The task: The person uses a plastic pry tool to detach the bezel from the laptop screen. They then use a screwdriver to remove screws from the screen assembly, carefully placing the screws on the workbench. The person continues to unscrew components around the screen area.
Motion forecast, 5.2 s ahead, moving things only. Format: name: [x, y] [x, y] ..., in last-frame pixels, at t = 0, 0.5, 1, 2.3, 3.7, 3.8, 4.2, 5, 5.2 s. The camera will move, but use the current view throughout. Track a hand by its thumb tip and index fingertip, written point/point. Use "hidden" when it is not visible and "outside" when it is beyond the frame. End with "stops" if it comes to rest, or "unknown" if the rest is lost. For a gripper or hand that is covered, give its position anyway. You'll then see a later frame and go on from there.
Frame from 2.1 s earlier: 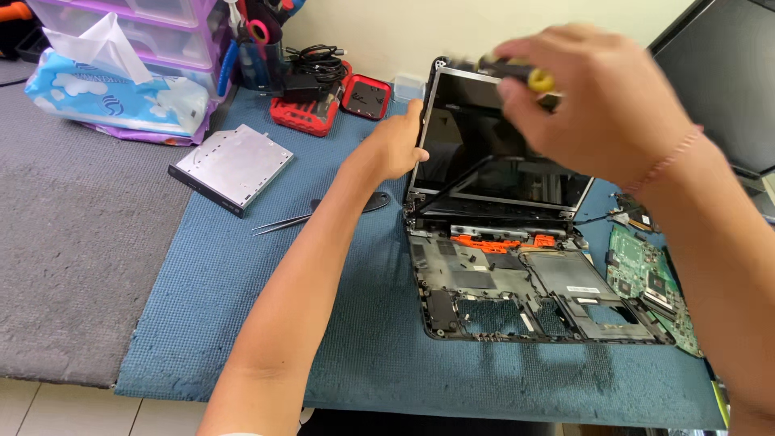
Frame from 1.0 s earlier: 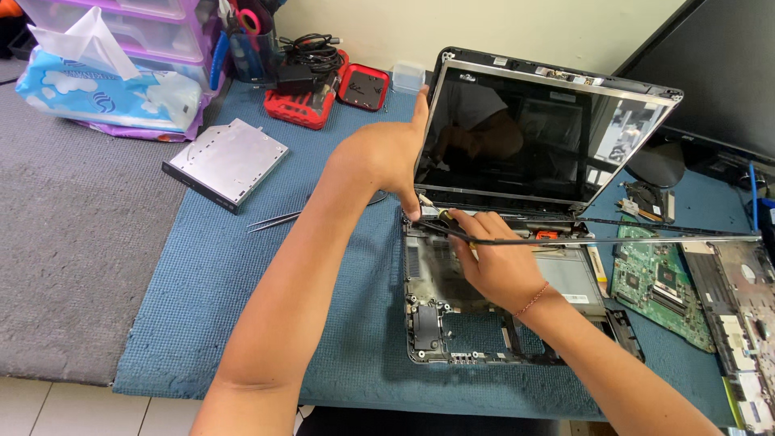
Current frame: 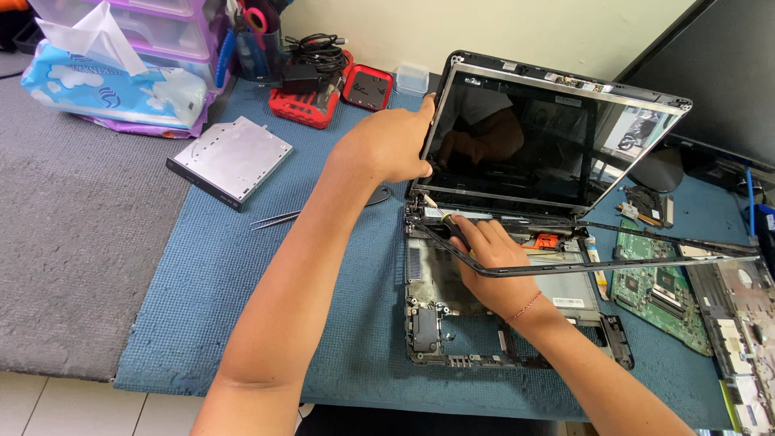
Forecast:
yellow and black screwdriver: [452, 225] [451, 225] [450, 224] [437, 229] [445, 235] [438, 226] [454, 246] [493, 218] [514, 203]
black plastic screen bezel: [618, 264] [618, 266] [616, 248] [616, 285] [616, 283] [618, 274] [616, 286] [590, 291] [595, 300]
partly disassembled laptop with screen: [521, 206] [520, 208] [518, 207] [519, 208] [522, 208] [523, 208] [522, 209] [513, 192] [520, 182]
left hand: [428, 167]/[429, 98] [429, 167]/[430, 97] [431, 170]/[427, 102] [429, 179]/[426, 104] [431, 180]/[427, 105] [432, 180]/[429, 106] [433, 181]/[429, 104] [431, 185]/[419, 157] [421, 199]/[416, 161]
right hand: [452, 239]/[454, 220] [454, 237]/[454, 218] [472, 226]/[451, 219] [447, 244]/[427, 230] [456, 252]/[446, 254] [451, 250]/[446, 264] [445, 247]/[446, 239] [479, 223]/[500, 203] [507, 208]/[521, 186]

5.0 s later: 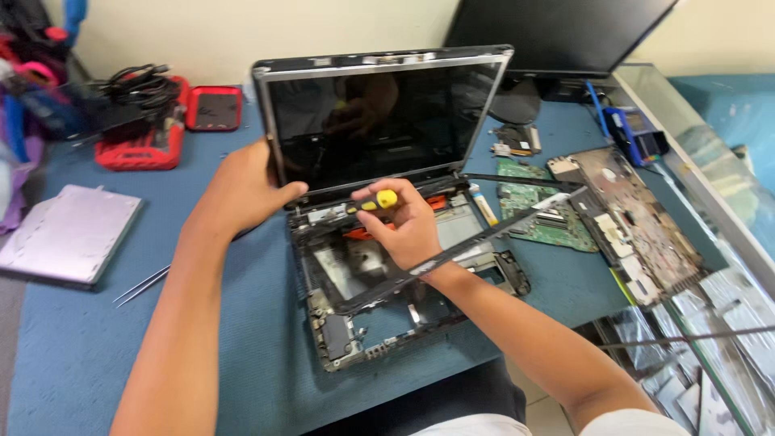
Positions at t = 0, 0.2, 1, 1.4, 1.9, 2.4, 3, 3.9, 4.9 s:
yellow and black screwdriver: [369, 203] [382, 184] [343, 182] [349, 195] [343, 200] [339, 204] [338, 208] [319, 239] [328, 246]
black plastic screen bezel: [472, 243] [479, 249] [466, 226] [478, 238] [462, 218] [462, 227] [465, 239] [465, 243] [484, 268]
partly disassembled laptop with screen: [385, 172] [394, 159] [392, 170] [401, 176] [396, 179] [390, 178] [390, 178] [386, 180] [379, 173]
left hand: [303, 190]/[283, 165] [306, 205]/[287, 168] [305, 199]/[294, 179] [293, 195]/[294, 184] [280, 177]/[294, 187] [276, 174]/[293, 187] [279, 177]/[295, 187] [274, 177]/[274, 166] [328, 254]/[333, 228]
right hand: [358, 213]/[371, 187] [376, 191]/[385, 165] [333, 193]/[336, 164] [335, 202]/[344, 181] [332, 202]/[340, 194] [329, 205]/[337, 202] [327, 209]/[334, 206] [321, 235]/[306, 231] [330, 231]/[322, 229]

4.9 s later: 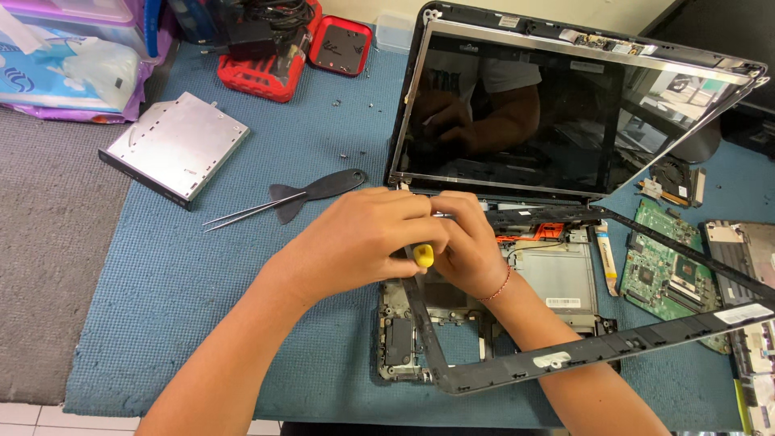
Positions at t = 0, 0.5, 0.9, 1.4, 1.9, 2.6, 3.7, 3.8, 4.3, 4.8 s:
black plastic screen bezel: [605, 348] [619, 335] [621, 335] [619, 334] [624, 335] [621, 336] [615, 348] [619, 336] [615, 334] [614, 325]
left hand: [422, 265]/[439, 241] [431, 262]/[429, 252] [439, 272]/[446, 251] [436, 258]/[436, 248] [428, 260]/[435, 253] [421, 272]/[433, 267] [437, 282]/[447, 257] [439, 277]/[454, 256] [388, 189]/[389, 146] [390, 181]/[391, 167]
right hand: [423, 229]/[417, 226] [415, 232]/[409, 213] [430, 227]/[416, 216] [421, 223]/[429, 214] [433, 228]/[413, 215] [425, 237]/[408, 229] [411, 240]/[412, 231] [413, 239]/[411, 221] [422, 234]/[408, 238] [413, 240]/[408, 235]

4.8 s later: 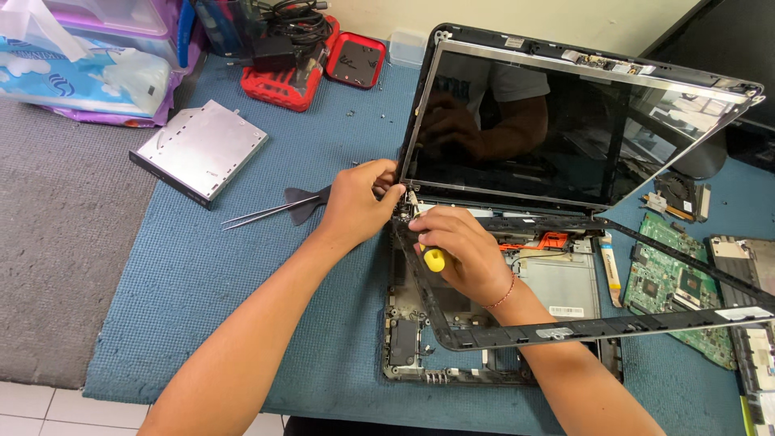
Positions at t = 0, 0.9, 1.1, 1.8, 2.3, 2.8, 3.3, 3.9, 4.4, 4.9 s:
yellow and black screwdriver: [430, 251] [472, 221] [486, 210] [479, 214] [475, 217] [479, 208] [477, 227] [622, 292] [633, 261] [631, 259]
black plastic screen bezel: [612, 328] [610, 330] [612, 330] [608, 329] [607, 330] [608, 331] [599, 355] [564, 313] [553, 311] [547, 322]
left hand: [399, 188]/[401, 174] [395, 189]/[398, 152] [393, 188]/[397, 158] [407, 179]/[410, 181] [427, 194]/[433, 191] [412, 179]/[402, 133] [414, 176]/[411, 168] [405, 177]/[399, 164] stops
right hand: [420, 244]/[415, 238] [469, 228]/[487, 220] [487, 216]/[514, 210] [488, 225]/[519, 241] [483, 225]/[510, 242] [486, 216]/[520, 220] [485, 234]/[493, 216] [615, 315]/[633, 283] [647, 284]/[642, 273] [641, 265]/[634, 260]

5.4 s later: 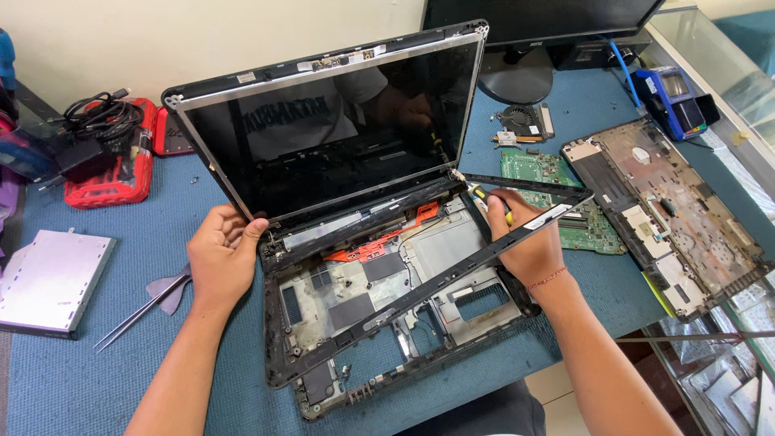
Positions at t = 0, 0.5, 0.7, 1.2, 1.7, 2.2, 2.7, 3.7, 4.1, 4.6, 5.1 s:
yellow and black screwdriver: [484, 197] [481, 195] [474, 190] [480, 195] [467, 191] [468, 188] [465, 187] [468, 198] [465, 191] [461, 187] [466, 192]
black plastic screen bezel: [442, 281] [440, 272] [442, 277] [443, 275] [456, 295] [457, 293] [456, 292] [465, 296] [466, 299] [470, 305] [471, 307]
right hand: [493, 199]/[489, 198] [483, 206]/[485, 192] [488, 205]/[481, 195] [481, 203]/[483, 176] [474, 210]/[457, 205] [476, 200]/[472, 185] [473, 212]/[459, 193] [466, 209]/[467, 186] [479, 211]/[457, 194] [470, 204]/[460, 183] [474, 209]/[451, 207]

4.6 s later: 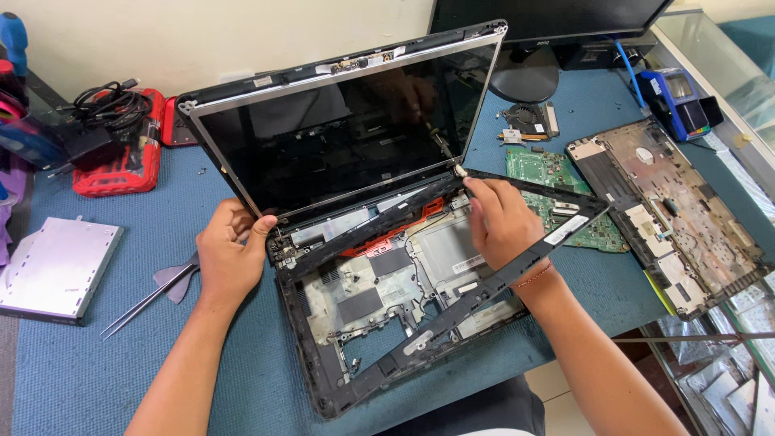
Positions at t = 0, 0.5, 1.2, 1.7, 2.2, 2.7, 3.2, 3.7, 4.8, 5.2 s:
yellow and black screwdriver: [467, 183] [472, 189] [473, 192] [466, 202] [477, 205] [475, 189] [473, 191] [475, 198] [474, 194] [481, 193]
black plastic screen bezel: [475, 300] [474, 302] [476, 303] [477, 307] [477, 307] [467, 293] [480, 314] [481, 320] [485, 316] [485, 307]
right hand: [476, 201]/[467, 179] [479, 206]/[456, 203] [478, 218]/[457, 204] [481, 215]/[455, 218] [472, 212]/[463, 198] [496, 220]/[471, 199] [480, 210]/[473, 191] [482, 218]/[469, 201] [480, 212]/[474, 198] [496, 214]/[478, 208]

